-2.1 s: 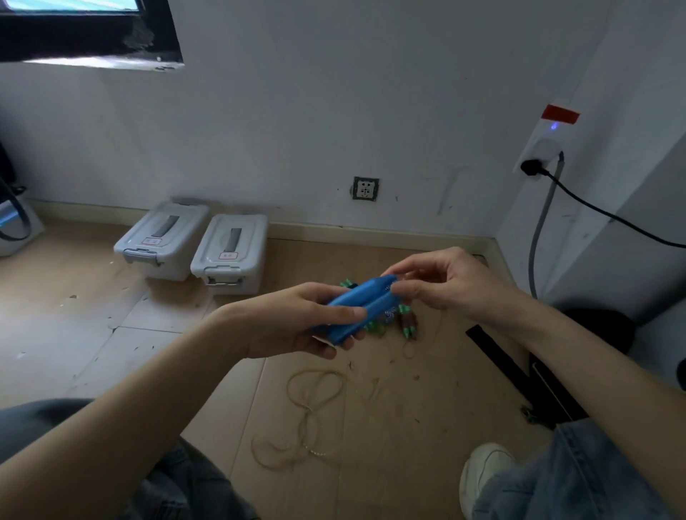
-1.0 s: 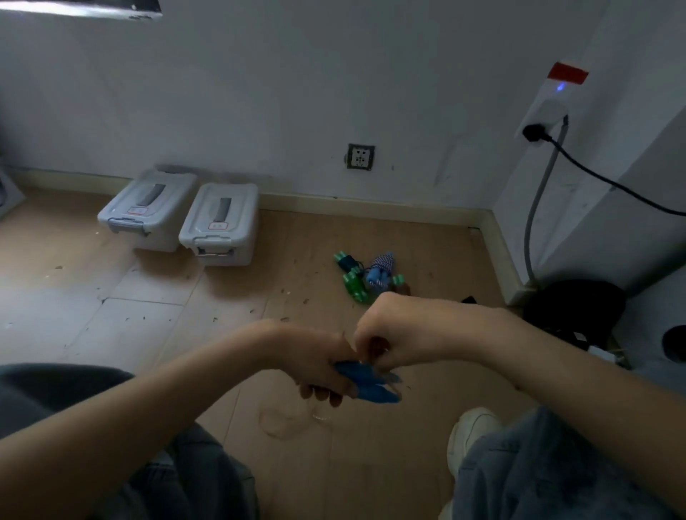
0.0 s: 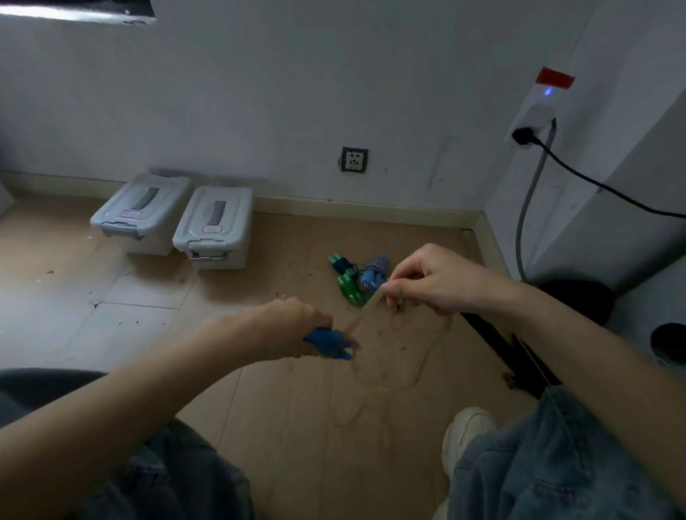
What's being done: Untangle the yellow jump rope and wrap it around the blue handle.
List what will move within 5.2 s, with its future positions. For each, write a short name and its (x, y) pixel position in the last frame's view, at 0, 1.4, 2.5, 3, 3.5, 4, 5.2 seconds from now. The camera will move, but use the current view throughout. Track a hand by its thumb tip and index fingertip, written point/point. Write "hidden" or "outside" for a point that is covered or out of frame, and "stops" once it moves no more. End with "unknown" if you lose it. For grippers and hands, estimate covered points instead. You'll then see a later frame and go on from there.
yellow jump rope with blue handles: (327, 342) (377, 347) (338, 216) (370, 303) (400, 294) (342, 216) (387, 343)
left hand: (322, 348)/(325, 339) (368, 356)/(384, 343) (335, 203)/(346, 213) (361, 308)/(363, 289) (373, 299)/(393, 294) (332, 227)/(339, 220) (382, 334)/(383, 342)
right hand: (374, 282)/(385, 307) (381, 265)/(407, 287) (355, 268)/(347, 300) (380, 277)/(381, 295) (394, 264)/(398, 277) (374, 267)/(365, 276) (378, 269)/(368, 263)

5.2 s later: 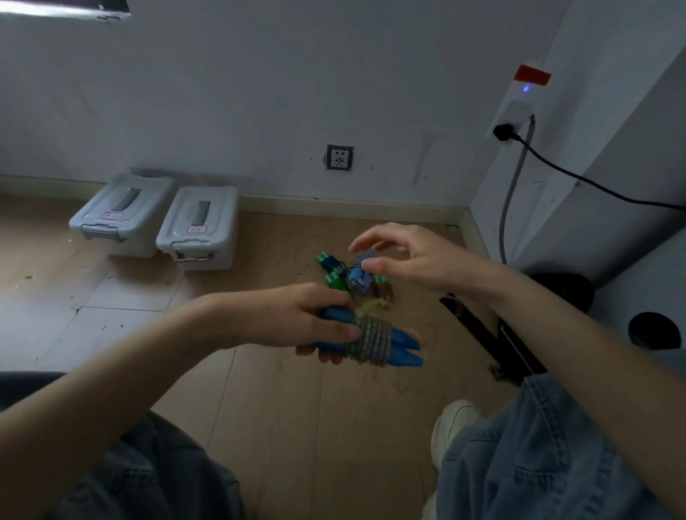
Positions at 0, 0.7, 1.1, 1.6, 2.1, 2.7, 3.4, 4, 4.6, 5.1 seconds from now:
yellow jump rope with blue handles: (368, 338) (347, 242) (321, 267) (356, 323) (357, 240) (351, 288) (366, 232) (325, 248) (356, 280) (355, 209)
left hand: (363, 330)/(364, 338) (314, 250)/(345, 259) (315, 260)/(302, 265) (346, 314)/(347, 315) (327, 242)/(353, 239) (341, 283)/(343, 276) (340, 235)/(364, 234) (309, 247)/(306, 244) (336, 279)/(350, 280) (326, 220)/(355, 213)
right hand: (358, 265)/(350, 259) (356, 262)/(355, 285) (332, 300)/(346, 318) (365, 276)/(365, 275) (360, 258)/(376, 281) (360, 257)/(388, 290) (364, 260)/(396, 289) (347, 285)/(393, 292) (378, 244)/(424, 262) (374, 215)/(393, 256)

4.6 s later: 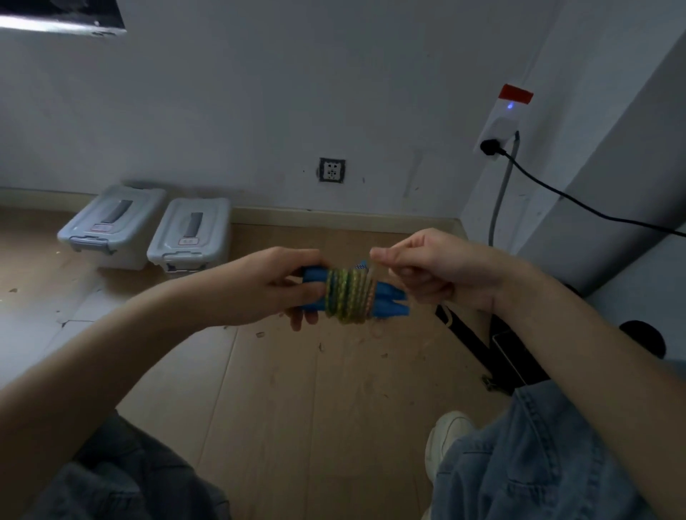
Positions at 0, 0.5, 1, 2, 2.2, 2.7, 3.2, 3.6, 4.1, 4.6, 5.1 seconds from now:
yellow jump rope with blue handles: (348, 294) (347, 224) (291, 231) (333, 301) (319, 280) (295, 269) (307, 300) (283, 296) (313, 308) (307, 315) (312, 310)
left hand: (329, 293)/(342, 294) (318, 236)/(346, 228) (276, 230)/(280, 227) (360, 324)/(347, 284) (351, 289)/(347, 279) (303, 238)/(327, 249) (322, 267)/(328, 279) (299, 261)/(303, 281) (340, 272)/(344, 286) (339, 290)/(343, 306) (344, 286)/(350, 295)
right hand: (369, 258)/(415, 276) (365, 230)/(385, 271) (355, 271)/(351, 289) (339, 263)/(348, 288) (364, 258)/(362, 271) (389, 237)/(388, 227) (383, 245)/(383, 242) (365, 260)/(367, 259) (355, 261)/(338, 272) (360, 289)/(344, 280) (355, 277)/(339, 277)

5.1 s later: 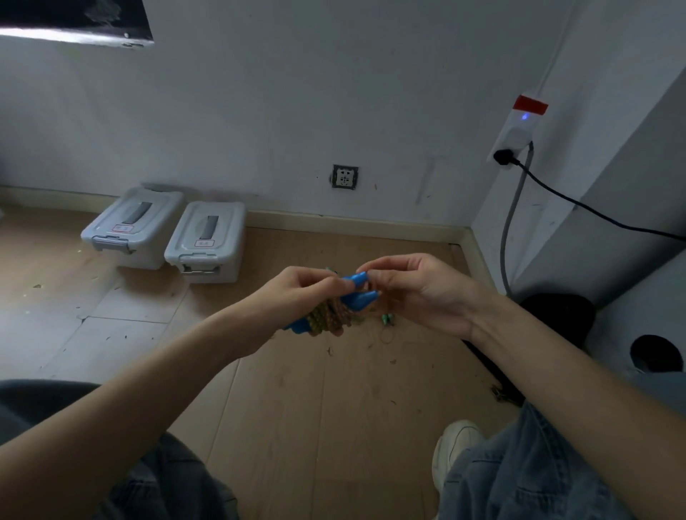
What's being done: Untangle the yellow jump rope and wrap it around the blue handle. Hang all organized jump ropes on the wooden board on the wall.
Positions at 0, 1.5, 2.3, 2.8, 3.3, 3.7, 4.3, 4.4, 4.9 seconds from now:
yellow jump rope with blue handles: (327, 311) (325, 286) (333, 317) (344, 363) (339, 363) (337, 367) (326, 346) (327, 345) (327, 338)
bright green jump rope: (347, 306) (347, 306) (347, 306) (347, 306) (347, 306) (347, 306) (347, 306) (347, 306) (345, 279)
brown jump rope with green handles: (387, 317) (387, 317) (387, 317) (387, 317) (387, 317) (387, 317) (387, 317) (370, 273) (370, 275)
left hand: (360, 288)/(364, 298) (350, 267)/(356, 283) (340, 298)/(341, 311) (375, 346)/(357, 352) (341, 369)/(352, 356) (351, 353)/(368, 347) (340, 319)/(347, 321) (338, 313)/(344, 316) (328, 308)/(332, 307)
right hand: (369, 280)/(354, 280) (365, 283)/(354, 259) (364, 272)/(368, 267) (391, 285)/(390, 291) (393, 329)/(403, 333) (363, 315)/(369, 322) (384, 345)/(382, 336) (378, 328)/(378, 332) (361, 320)/(361, 320)

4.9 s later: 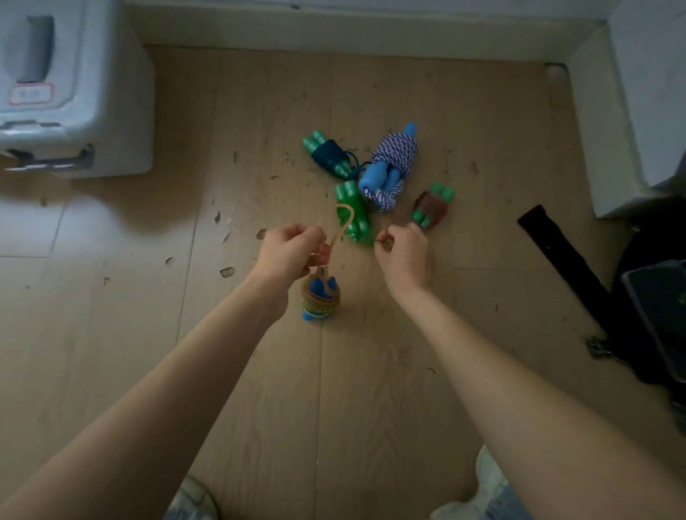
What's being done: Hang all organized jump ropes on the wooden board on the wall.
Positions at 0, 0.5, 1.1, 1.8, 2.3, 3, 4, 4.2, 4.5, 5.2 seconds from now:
yellow jump rope with blue handles: (319, 297) (343, 291) (327, 303) (317, 300) (315, 279) (286, 234) hidden hidden hidden hidden
dark teal jump rope with green handles: (329, 155) (329, 155) (329, 155) (329, 155) (329, 155) (341, 142) hidden hidden hidden hidden
blue-and-white striped jump rope: (389, 168) (389, 168) (389, 168) (389, 168) (387, 204) (388, 185) hidden hidden hidden hidden
bright green jump rope: (353, 212) (380, 260) (324, 230) (321, 241) (317, 195) (294, 188) hidden hidden hidden hidden
brown jump rope with green handles: (432, 206) (401, 225) (346, 260) (329, 256) (328, 227) (312, 205) hidden hidden hidden hidden
left hand: (319, 234)/(327, 235) (354, 244)/(365, 249) (308, 230)/(308, 232) (319, 212)/(317, 210) (311, 192)/(303, 180) (287, 146)/(286, 138) unknown
right hand: (381, 239)/(381, 237) (386, 230)/(386, 234) (355, 212)/(353, 206) (357, 215)/(362, 206) (384, 181)/(369, 183) (370, 152)/(366, 147) unknown

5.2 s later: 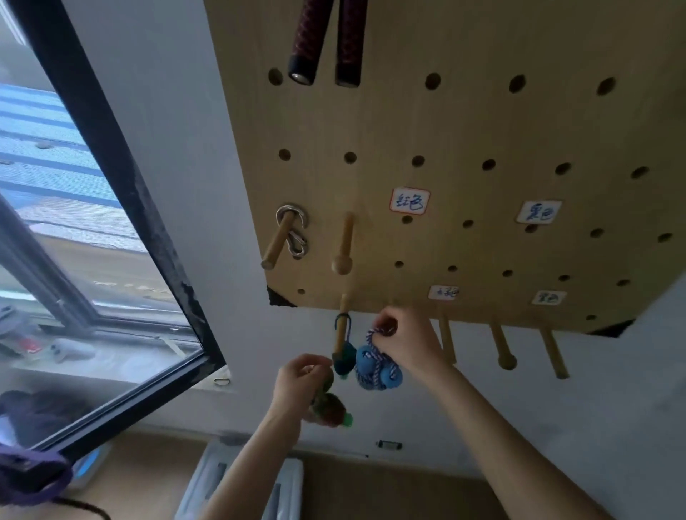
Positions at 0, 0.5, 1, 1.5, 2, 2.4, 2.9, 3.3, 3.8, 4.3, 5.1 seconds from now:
yellow jump rope with blue handles: (310, 413) (324, 414) (338, 415) (299, 417) (321, 414) (363, 433) (388, 420) (408, 410) (484, 409) (465, 403) (463, 407)
dark teal jump rope with green handles: (344, 359) (344, 359) (337, 348) (332, 339) (342, 338) (350, 337) stops
blue-and-white striped jump rope: (377, 367) (396, 374) (389, 339) stops
bright green jump rope: (323, 386) (342, 383) (363, 380) (325, 387) (359, 383) (399, 412) (427, 382) (432, 400) (521, 413) (516, 383) (489, 345)
brown jump rope with green handles: (331, 410) (367, 401) (362, 412) (318, 413) (343, 423) (417, 447) (459, 374) (454, 358) (480, 340) stops
left hand: (321, 369)/(333, 365) (385, 346)/(390, 342) (361, 355)/(373, 353) (328, 365)/(342, 362) (365, 363)/(367, 346) (409, 393)/(414, 385) (428, 365)/(431, 365) (421, 372)/(435, 366) (499, 371)/(496, 363) (483, 355)/(495, 358) (448, 349)/(464, 353)
right hand: (367, 336)/(370, 333) (387, 341)/(396, 343) (388, 298)/(390, 305) (343, 301)/(335, 303) (374, 364)/(365, 349) (430, 402)/(430, 394) (454, 332)/(457, 331) (454, 315)/(454, 308) (504, 381)/(506, 382) (500, 356)/(519, 362) (488, 313)/(501, 315)

